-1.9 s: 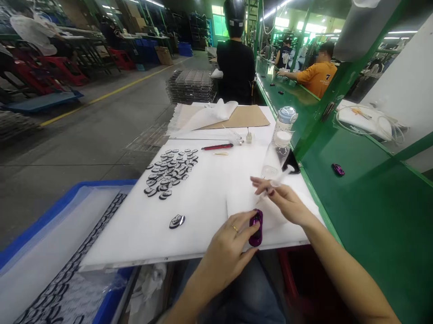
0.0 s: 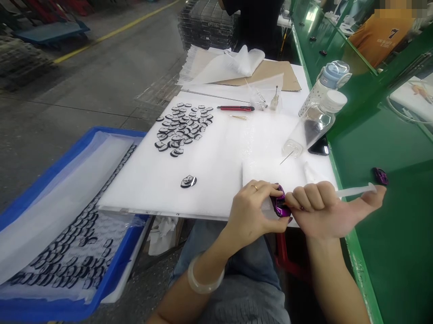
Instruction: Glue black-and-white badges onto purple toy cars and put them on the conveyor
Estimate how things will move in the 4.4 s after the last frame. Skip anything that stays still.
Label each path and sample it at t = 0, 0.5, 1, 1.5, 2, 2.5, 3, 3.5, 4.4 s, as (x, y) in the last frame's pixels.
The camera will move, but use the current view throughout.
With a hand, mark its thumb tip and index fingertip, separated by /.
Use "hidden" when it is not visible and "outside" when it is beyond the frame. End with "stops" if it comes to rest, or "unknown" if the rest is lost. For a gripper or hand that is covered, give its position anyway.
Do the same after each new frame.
purple toy car: (380, 176) (380, 176) (380, 176) (380, 176) (380, 176) (394, 197) (310, 178) stops
clear glue syringe: (336, 193) (340, 198) (341, 222) (335, 220) (282, 157) stops
right hand: (402, 187)/(332, 208) (399, 193)/(333, 210) (412, 265)/(332, 230) outside/(335, 233) (349, 145)/(329, 137) (387, 196)/(392, 197) (305, 179)/(299, 173) (308, 164)/(306, 161) (296, 163)/(295, 154)

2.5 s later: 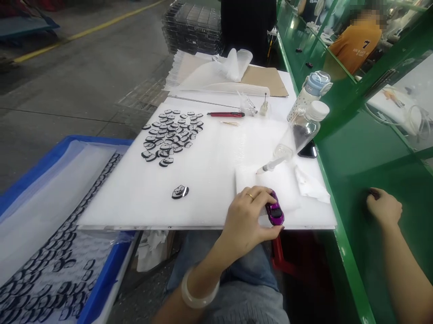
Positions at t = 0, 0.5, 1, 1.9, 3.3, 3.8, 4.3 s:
purple toy car: (274, 209) (272, 206) (273, 204) (272, 204) (266, 196) stops
purple toy car: (374, 193) (300, 182) stops
white wiping cloth: (311, 185) hidden hidden hidden (398, 195) (311, 123) (335, 151)
clear bottle with white cap: (302, 131) (302, 131) (302, 131) (302, 131) (302, 131) (294, 137) (382, 117)
left hand: (277, 223)/(275, 206) (274, 219)/(276, 202) (279, 220)/(274, 196) (274, 218)/(274, 197) (233, 232)/(242, 231) (202, 247)/(213, 246) (188, 190)/(188, 186)
right hand: (368, 193)/(372, 194) (296, 183)/(290, 177) (297, 170)/(295, 168) (286, 168)/(285, 159) (424, 182)/(409, 182) (312, 119)/(320, 105) (386, 118)/(365, 119)

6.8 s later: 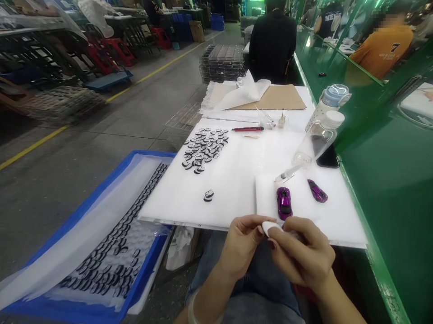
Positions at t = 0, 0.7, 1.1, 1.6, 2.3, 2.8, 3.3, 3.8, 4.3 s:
white wiping cloth: (271, 228) (300, 231) (301, 232) (306, 233) (304, 217) (305, 232) (292, 210) (319, 218) (343, 208)
black-and-white badge: (262, 229) (271, 211) (289, 209) (286, 206) hidden hidden hidden hidden hidden
left hand: (268, 230)/(271, 223) (273, 216)/(275, 207) (289, 212)/(293, 205) (286, 211)/(288, 198) (279, 203)/(286, 194) (281, 202)/(289, 195) (283, 215)/(289, 194) (285, 216)/(287, 195) (284, 203)/(286, 197)
right hand: (281, 238)/(272, 232) (299, 208)/(294, 208) (297, 206)/(293, 208) (295, 206)/(292, 212) (293, 205)/(293, 212) (297, 209)/(293, 209) (297, 214)/(291, 209) (316, 207)/(313, 209) (321, 197)/(319, 192)

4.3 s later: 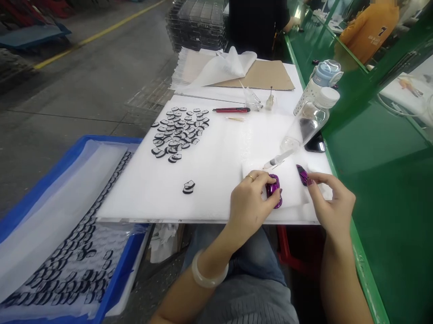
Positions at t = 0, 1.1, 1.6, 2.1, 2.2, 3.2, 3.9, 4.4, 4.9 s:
purple toy car: (274, 191) (384, 220) outside stops
purple toy car: (304, 175) (304, 175) (304, 175) (309, 182) (285, 198) stops
clear glue syringe: (279, 159) (279, 159) (279, 159) (279, 159) (279, 159) (313, 167) (348, 196) (347, 196) (350, 211)
left hand: (273, 190)/(275, 185) (268, 201)/(272, 195) (265, 202)/(272, 196) (267, 204)/(271, 187) (267, 205)/(271, 182) (289, 218)/(287, 190) (289, 212)/(289, 190) stops
right hand: (310, 183)/(308, 178) (375, 214)/(383, 211) (325, 161)/(323, 150) (314, 191)/(318, 179) (298, 203)/(295, 191) (319, 171)/(307, 171) (411, 191)/(338, 209) (409, 191)/(339, 211) (432, 221)/(340, 221)

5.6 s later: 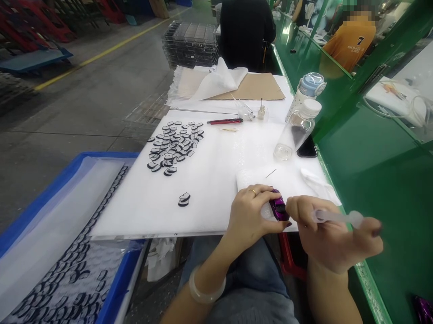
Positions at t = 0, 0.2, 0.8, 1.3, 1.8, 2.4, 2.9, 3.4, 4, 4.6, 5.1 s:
purple toy car: (279, 207) (280, 206) (279, 210) (278, 207) (277, 214) (273, 195) stops
clear glue syringe: (325, 216) (332, 167) (303, 163) stops
white wiping cloth: (318, 184) (318, 184) (318, 184) (318, 184) (318, 184) (318, 184) (340, 198) (360, 184) (346, 159) (348, 90) (335, 98)
black-and-white badge: (184, 196) (184, 196) (184, 196) (184, 196) (184, 196) (184, 196) (187, 195) (187, 194) (260, 210) (259, 204) (260, 205)
thin dark needle: (271, 174) (271, 174) (269, 177) (281, 209) (252, 180) stops
left hand: (286, 222)/(281, 197) (287, 222)/(281, 197) (284, 224)/(280, 201) (285, 223)/(279, 198) (280, 222)/(274, 201) (275, 216)/(270, 197) (187, 197)/(187, 193) (187, 193)/(190, 191) (254, 208)/(264, 209) (253, 206)/(261, 202) (254, 207)/(262, 203)
right hand: (395, 218)/(325, 231) (364, 161)/(312, 179) (270, 176)/(266, 178) (292, 210)/(293, 210) (256, 185)/(252, 182) (312, 171)/(308, 174) (330, 174)/(334, 190) (369, 151)/(348, 159) (332, 145)/(326, 159) (317, 105)/(314, 102) (306, 118)/(309, 100)

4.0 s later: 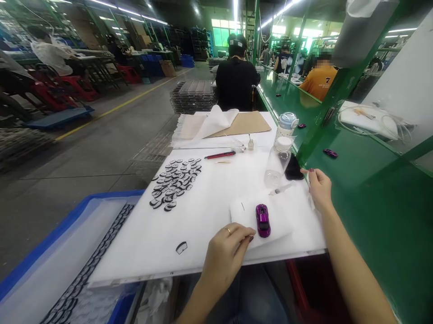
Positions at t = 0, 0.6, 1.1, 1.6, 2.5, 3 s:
white wiping cloth: (309, 183) (291, 139) (290, 140) (297, 133) (311, 118) (297, 137)
clear bottle with white cap: (278, 162) (278, 162) (278, 163) (282, 156) (288, 143) (275, 157)
black-and-white badge: (250, 237) (250, 231) (251, 231) (250, 231) (249, 228) (250, 228)
right hand: (311, 167)/(310, 179) (286, 141)/(284, 137) (282, 149)/(283, 135) unknown

